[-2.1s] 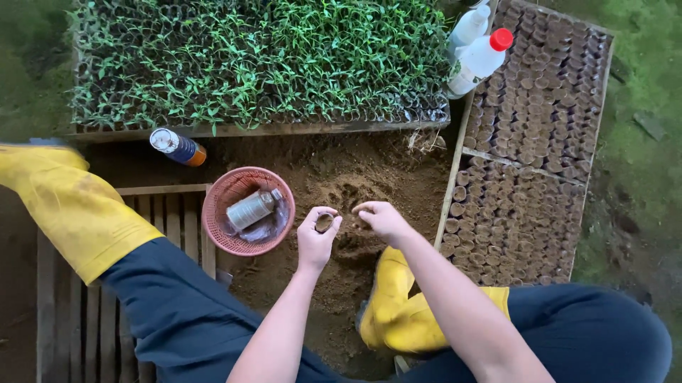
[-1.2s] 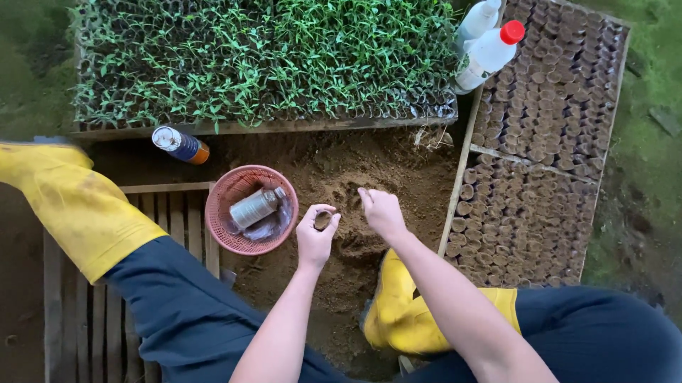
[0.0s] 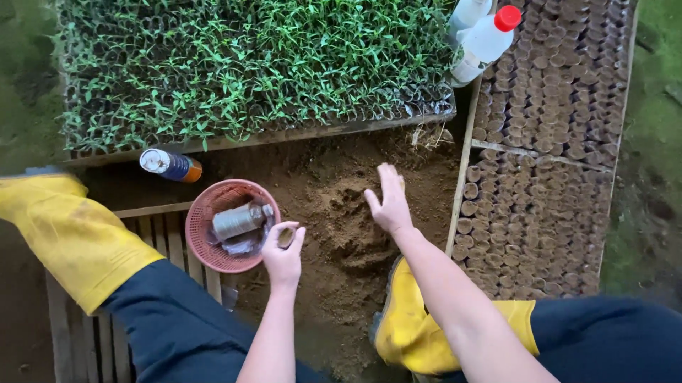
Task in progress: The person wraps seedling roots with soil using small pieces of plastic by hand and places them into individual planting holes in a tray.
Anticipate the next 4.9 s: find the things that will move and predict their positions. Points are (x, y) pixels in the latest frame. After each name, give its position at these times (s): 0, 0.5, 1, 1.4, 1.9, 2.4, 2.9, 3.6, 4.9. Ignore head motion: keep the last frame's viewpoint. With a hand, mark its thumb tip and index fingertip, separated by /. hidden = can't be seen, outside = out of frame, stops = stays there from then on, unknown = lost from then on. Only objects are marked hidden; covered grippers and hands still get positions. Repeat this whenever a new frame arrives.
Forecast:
small plastic soil sleeve: (286, 237) (281, 237) (295, 233) (292, 231) (288, 247) (268, 295) (271, 286) (283, 268) (274, 268)
left hand: (304, 229)/(298, 224) (302, 225)/(294, 220) (314, 224)/(308, 219) (309, 220)/(303, 216) (311, 235)/(304, 228) (297, 280)/(288, 274) (300, 273)/(290, 266) (306, 258)/(300, 252) (297, 257)/(291, 253)
right hand: (367, 191)/(379, 166) (345, 180)/(349, 148) (328, 185)/(318, 158) (300, 209)/(285, 188) (318, 267)/(305, 245) (320, 264)/(317, 244) (318, 265)/(307, 242) (351, 271)/(383, 254) (322, 250)/(369, 224)

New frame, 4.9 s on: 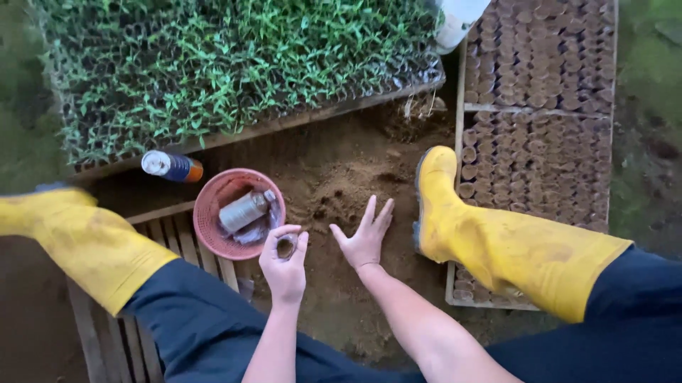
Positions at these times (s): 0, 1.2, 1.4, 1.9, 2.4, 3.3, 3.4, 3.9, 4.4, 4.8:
small plastic soil sleeve: (286, 246) (296, 242) (295, 243) (291, 252) (310, 231) (343, 201) (347, 202) (339, 207) (343, 199) (345, 199)
left hand: (307, 233)/(301, 229) (317, 229)/(310, 224) (314, 231)/(308, 226) (311, 242)/(304, 235) (328, 222)/(323, 216) (363, 193)/(353, 184) (365, 196)/(356, 185) (357, 206)/(345, 187) (359, 203)/(346, 182) (358, 201)/(347, 182)
right hand: (331, 229)/(374, 198) (331, 238)/(343, 215) (344, 219)/(350, 213) (371, 211)/(366, 200) (373, 183)/(373, 187) (375, 194)/(365, 192) (371, 191)/(360, 190) (370, 207)/(366, 210) (367, 188)/(356, 187) (359, 191)/(354, 188)

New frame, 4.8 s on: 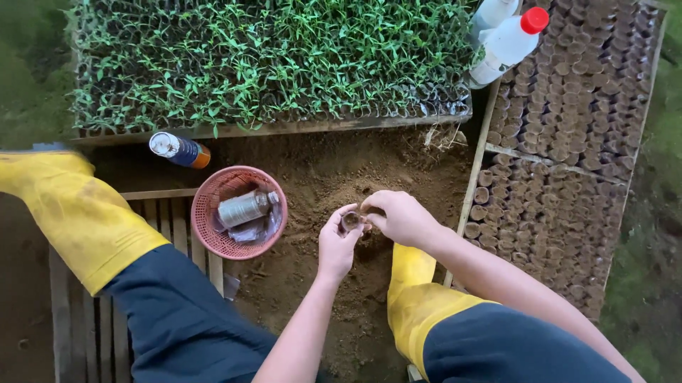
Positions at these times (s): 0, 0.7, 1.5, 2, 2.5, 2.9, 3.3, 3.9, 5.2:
small plastic soil sleeve: (351, 221) (357, 215) (362, 213) (357, 217) (344, 237) (342, 237) (339, 238) (332, 232) (324, 230)
left hand: (363, 226)/(356, 204) (368, 219)/(364, 201) (374, 216)/(371, 198) (370, 220)/(366, 201) (357, 240)/(352, 221) (354, 239)/(350, 220) (353, 239)/(347, 220) (347, 231)/(339, 213) (341, 233)/(331, 211)
right hand: (367, 217)/(363, 213) (382, 193)/(382, 193) (408, 158)/(409, 156) (392, 163)/(387, 142) (397, 197)/(386, 176) (402, 185)/(387, 169) (390, 185)/(391, 184) (376, 200)/(375, 187) (357, 204)/(375, 209)

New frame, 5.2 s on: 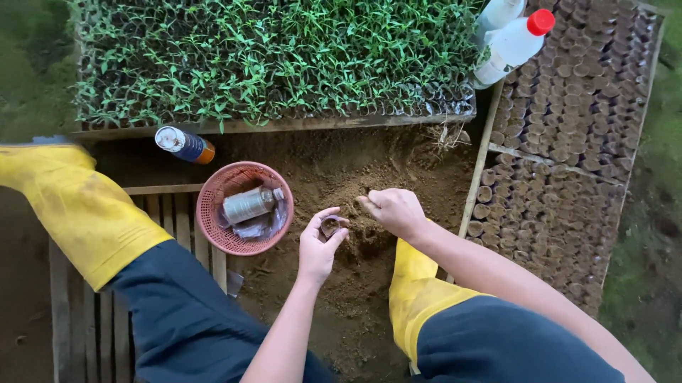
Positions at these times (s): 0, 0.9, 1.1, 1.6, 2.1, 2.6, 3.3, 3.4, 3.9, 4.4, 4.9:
small plastic soil sleeve: (330, 227) (335, 224) (336, 223) (336, 213) (340, 209) (348, 205) (357, 208) stops
left hand: (347, 230)/(337, 208) (351, 226)/(343, 206) (353, 226)/(344, 204) (351, 216)/(343, 196) (354, 211)/(346, 189) (361, 210)/(353, 188) (373, 215)/(366, 188) (374, 215)/(367, 188) (375, 218)/(376, 197) (372, 209)/(371, 193) (378, 213)/(378, 192)
right hand: (363, 201)/(380, 207) (379, 201)/(374, 201) (380, 202)/(375, 198) (369, 209)/(357, 200) (362, 229)/(358, 219) (375, 213)/(365, 205) (371, 207)/(364, 210) (370, 204)/(364, 206) (362, 214)/(369, 199) (365, 205)/(370, 197) (364, 206)/(366, 182)

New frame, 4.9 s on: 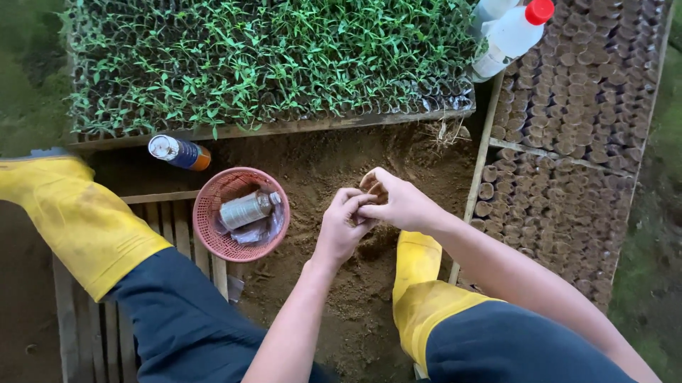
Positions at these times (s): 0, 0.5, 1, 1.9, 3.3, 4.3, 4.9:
left hand: (375, 219)/(374, 198) (369, 216)/(366, 200) (373, 218)/(367, 200) (365, 219)/(356, 198) (361, 215)/(353, 195) (361, 215)/(354, 195) (359, 217)/(360, 195)
right hand: (361, 213)/(362, 187) (359, 211)/(358, 189) (356, 215)/(354, 189) (368, 231)/(369, 230) (434, 141)/(430, 138) (375, 226)/(370, 217) (381, 211)/(360, 204)

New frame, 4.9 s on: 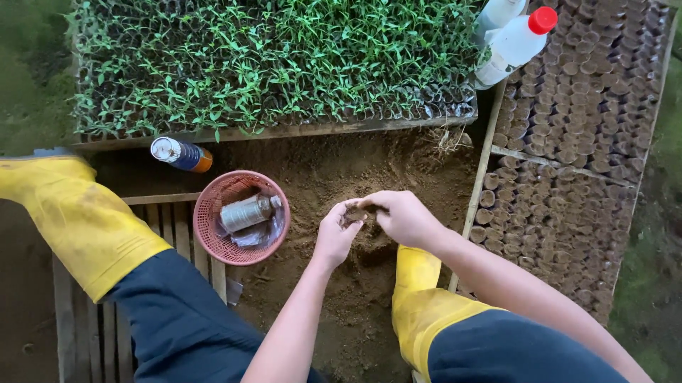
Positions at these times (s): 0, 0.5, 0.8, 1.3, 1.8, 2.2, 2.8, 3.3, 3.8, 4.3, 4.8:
left hand: (359, 222)/(361, 200) (368, 222)/(367, 200) (369, 223)/(372, 202) (374, 224)/(373, 205) (375, 222)/(371, 204) (378, 223)/(371, 204) (372, 223)/(367, 205) (374, 221)/(370, 207) (368, 218)/(364, 201) (369, 217)/(366, 202) (379, 215)/(376, 200)
right hand: (381, 217)/(361, 209) (363, 209)/(363, 192) (356, 220)/(357, 196) (359, 219)/(358, 195) (361, 213)/(359, 191) (364, 205)/(360, 190) (364, 214)/(361, 188) (365, 218)/(361, 188) (385, 201)/(372, 191) (368, 202)/(362, 183) (363, 212)/(362, 185)

